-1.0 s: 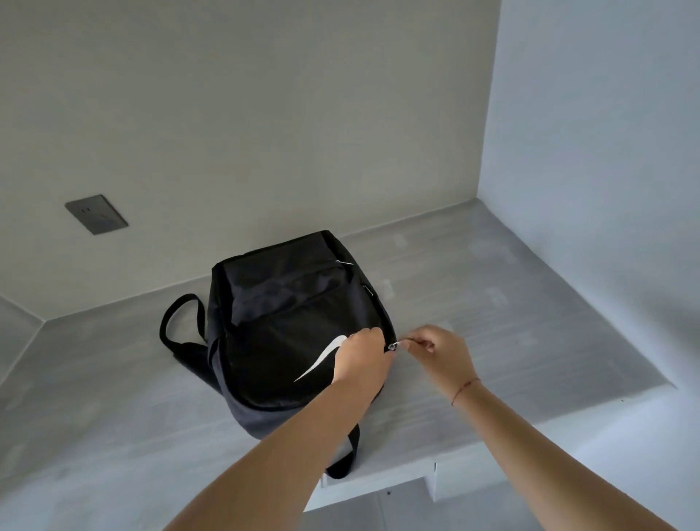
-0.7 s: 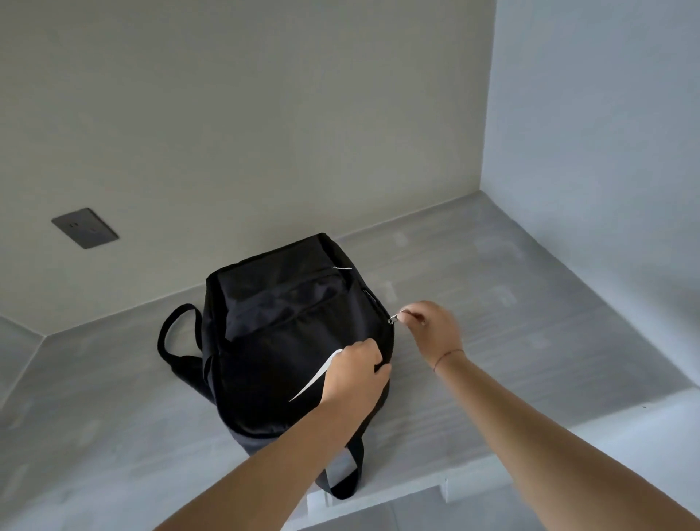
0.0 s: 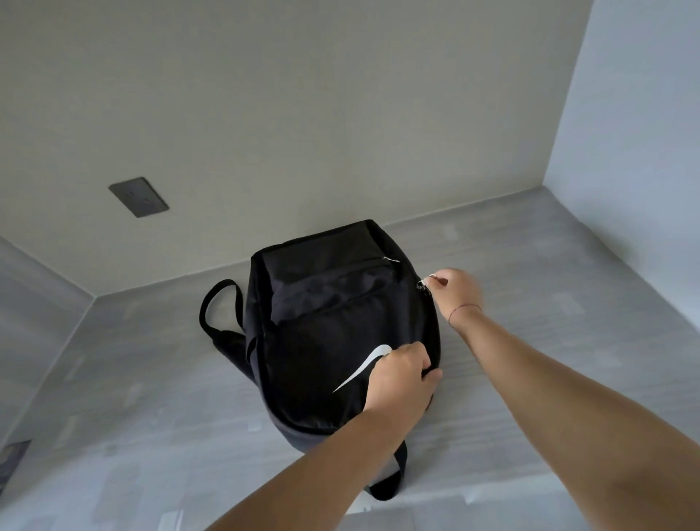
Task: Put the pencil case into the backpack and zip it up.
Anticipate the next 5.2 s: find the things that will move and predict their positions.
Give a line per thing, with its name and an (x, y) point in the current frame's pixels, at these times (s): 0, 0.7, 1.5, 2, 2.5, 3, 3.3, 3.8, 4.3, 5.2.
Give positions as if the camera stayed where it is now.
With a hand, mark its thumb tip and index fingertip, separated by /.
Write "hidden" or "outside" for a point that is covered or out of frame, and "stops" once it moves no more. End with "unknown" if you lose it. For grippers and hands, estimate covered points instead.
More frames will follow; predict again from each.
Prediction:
black Nike backpack: (339, 331) (330, 329) (269, 243) (275, 227) (287, 220) (260, 241) (244, 242) (247, 242) (265, 241) (269, 230)
left hand: (439, 364)/(424, 370) (270, 370)/(267, 372) (184, 152)/(183, 150) (256, 236)/(226, 225) (360, 182)/(276, 195) (235, 239)/(250, 220) (193, 235)/(194, 221) (172, 208)/(172, 190) (214, 241)/(187, 213) (208, 219)/(226, 238)
right hand: (428, 278)/(431, 293) (408, 310)/(406, 313) (343, 169)/(336, 168) (355, 194)/(352, 186) (339, 162)/(335, 165) (251, 222)/(273, 230) (204, 243)/(206, 247) (281, 182)/(297, 140) (297, 164)/(303, 171) (292, 185)/(306, 185)

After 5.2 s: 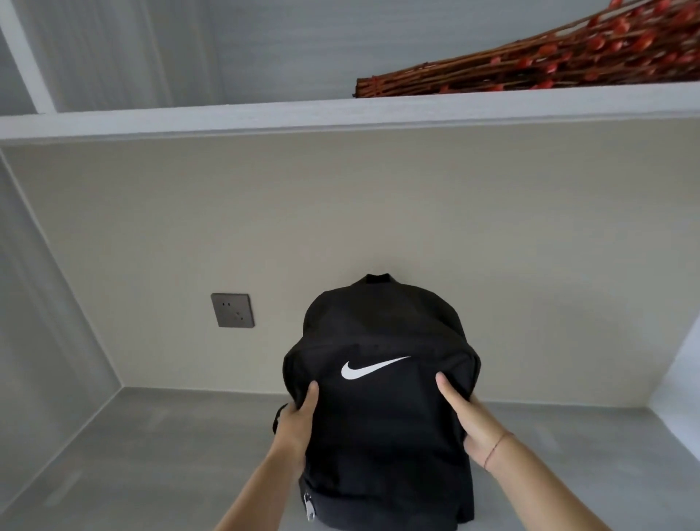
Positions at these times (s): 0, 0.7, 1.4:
black Nike backpack: (383, 407) (383, 388) (384, 395)
left hand: (322, 377)/(322, 392) (347, 347)/(327, 350) (330, 381)/(303, 374)
right hand: (431, 373)/(430, 366) (423, 366)/(429, 389) (434, 390)/(445, 399)

